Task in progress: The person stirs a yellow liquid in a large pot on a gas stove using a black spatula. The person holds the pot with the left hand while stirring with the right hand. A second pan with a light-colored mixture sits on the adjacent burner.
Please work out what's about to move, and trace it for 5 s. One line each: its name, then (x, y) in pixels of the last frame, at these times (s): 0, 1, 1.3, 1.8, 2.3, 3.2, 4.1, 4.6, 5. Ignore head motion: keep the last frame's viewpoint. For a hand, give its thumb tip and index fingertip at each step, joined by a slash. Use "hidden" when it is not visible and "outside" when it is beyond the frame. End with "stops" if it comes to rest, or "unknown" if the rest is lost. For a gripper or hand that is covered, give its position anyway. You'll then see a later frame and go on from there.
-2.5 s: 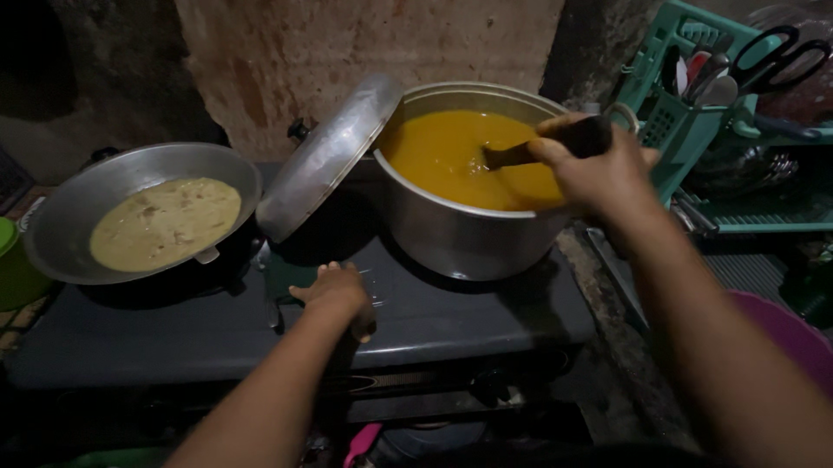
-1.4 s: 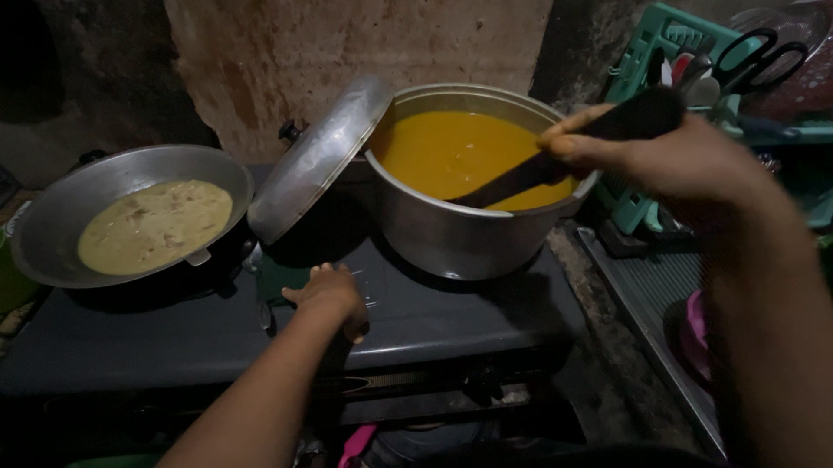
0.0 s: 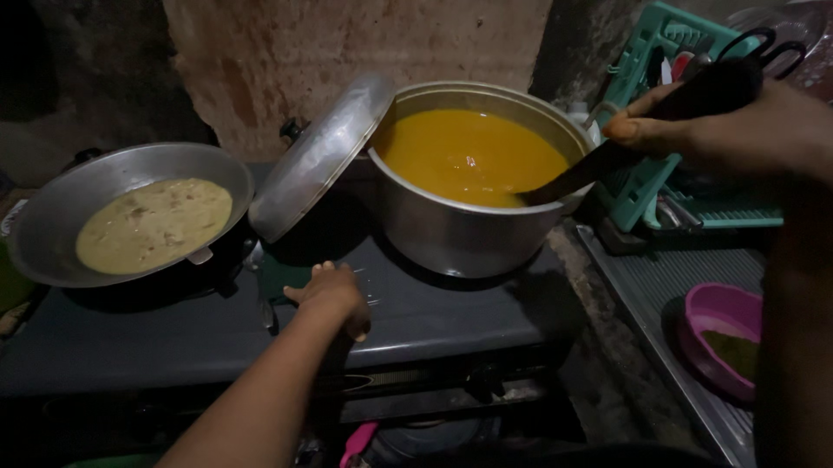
black spatula: (622, 151) (516, 150) (573, 148) (595, 158) (509, 164) (596, 153) (511, 163) (519, 161) (587, 161)
right hand: (619, 133)/(625, 132) (509, 149)/(516, 136) (571, 143)/(571, 138) (602, 148)/(600, 146) (505, 161)/(506, 147) (596, 150)/(598, 146) (530, 146)/(534, 149) (535, 169)/(539, 147) (609, 170)/(606, 153)

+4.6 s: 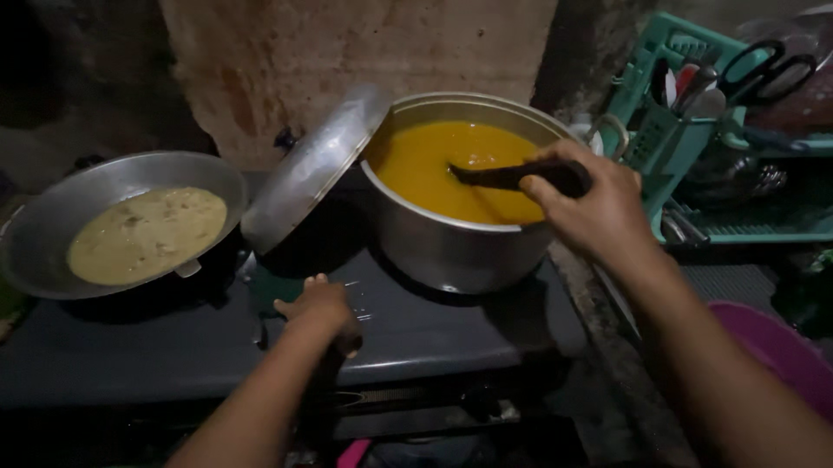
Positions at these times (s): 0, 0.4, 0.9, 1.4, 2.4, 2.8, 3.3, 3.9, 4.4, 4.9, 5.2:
black spatula: (514, 177) (585, 178) (626, 174) (516, 185) (621, 173) (553, 187) (523, 184) (603, 178) (574, 197) (508, 191) (515, 171)
left hand: (349, 354)/(336, 291) (347, 351)/(335, 288) (347, 353)/(333, 293) (346, 352)/(332, 289) (349, 353)/(332, 283) (349, 351)/(330, 282) (346, 352)/(332, 276) stops
right hand: (531, 185)/(535, 163) (607, 188)/(605, 170) (658, 154)/(653, 155) (539, 175)/(542, 164) (645, 166)/(648, 158) (576, 179)/(573, 167) (540, 185)/(542, 170) (618, 180)/(622, 163) (591, 191)/(588, 183) (520, 187)/(522, 173) (525, 174)/(534, 158)

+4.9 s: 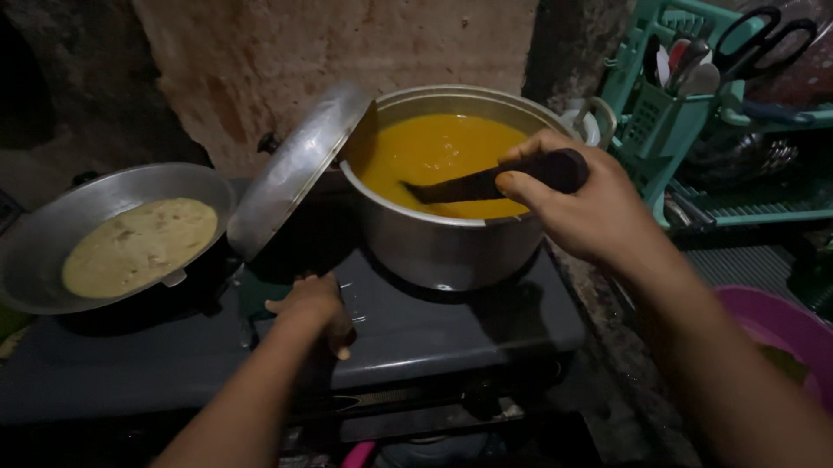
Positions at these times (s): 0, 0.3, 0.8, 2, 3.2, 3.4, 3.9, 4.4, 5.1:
black spatula: (489, 183) (499, 163) (593, 154) (493, 175) (558, 178) (512, 177) (508, 160) (603, 148) (531, 175)
right hand: (500, 179)/(503, 164) (509, 166)/(518, 148) (619, 159)/(621, 143) (512, 171)/(517, 154) (579, 164)/(577, 158) (533, 170)/(533, 160) (522, 164)/(528, 144) (631, 136)/(631, 123) (567, 157)/(564, 146)

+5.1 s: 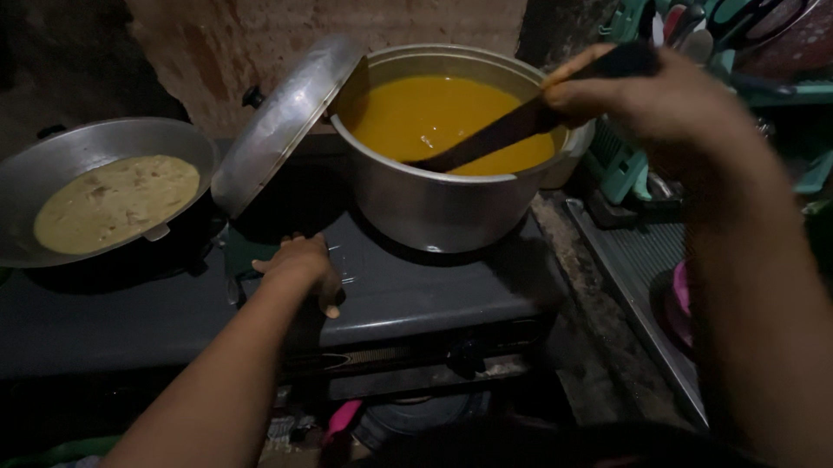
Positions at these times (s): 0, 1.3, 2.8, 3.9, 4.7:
black spatula: (523, 122) (545, 80) (600, 124) (571, 114) (500, 139)
left hand: (334, 311)/(320, 241) (332, 319)/(303, 241) (322, 246)/(284, 231) (315, 247)/(281, 234) (314, 252)/(281, 237)
right hand: (560, 103)/(557, 93) (572, 34)/(579, 53) (619, 93)/(619, 92) (591, 111)/(588, 99) (511, 141)/(512, 125)

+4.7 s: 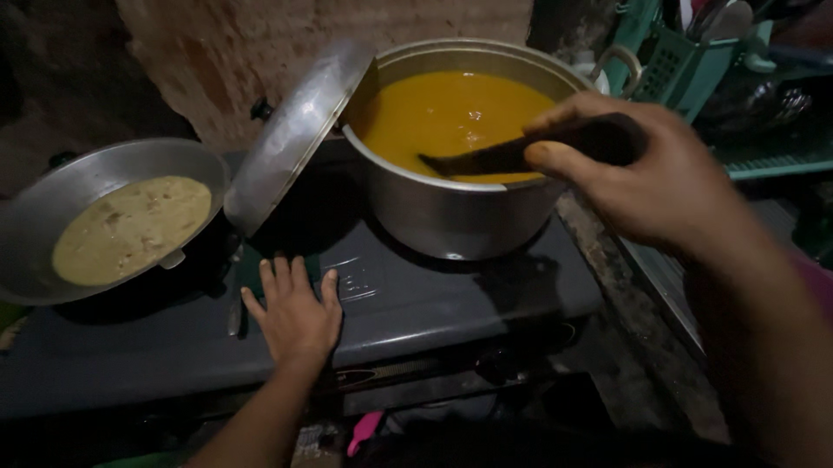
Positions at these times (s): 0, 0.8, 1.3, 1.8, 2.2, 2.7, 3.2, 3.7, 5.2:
black spatula: (521, 153) (601, 127) (568, 143) (513, 134) (567, 122) (579, 134) (496, 144) (530, 118) (499, 128)
right hand: (534, 156)/(534, 137) (616, 117)/(618, 99) (582, 124)/(587, 109) (530, 130)/(534, 114) (583, 119)/(589, 98) (597, 117)/(596, 106) (504, 135)/(504, 114) (543, 118)/(548, 105) (512, 127)/(519, 106)

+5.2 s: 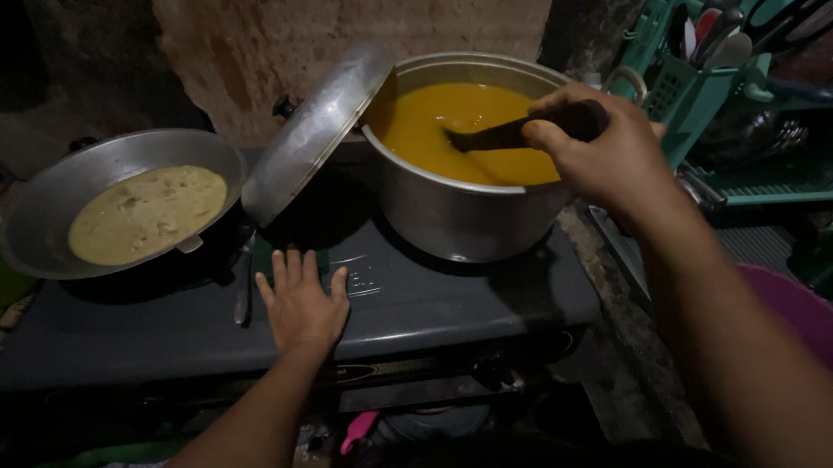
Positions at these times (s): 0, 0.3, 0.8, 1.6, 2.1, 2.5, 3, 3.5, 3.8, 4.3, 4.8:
black spatula: (515, 134) (574, 129) (635, 137) (515, 137) (617, 135) (626, 143) (520, 144) (568, 130) (633, 133) (578, 141) (528, 136)
right hand: (529, 133)/(536, 115) (588, 125)/(592, 108) (662, 119)/(653, 112) (527, 134)/(534, 115) (650, 124)/(648, 116) (660, 124)/(653, 114) (537, 131)/(540, 122) (581, 123)/(584, 108) (655, 119)/(657, 106) (611, 123)/(609, 119) (541, 132)/(548, 113)

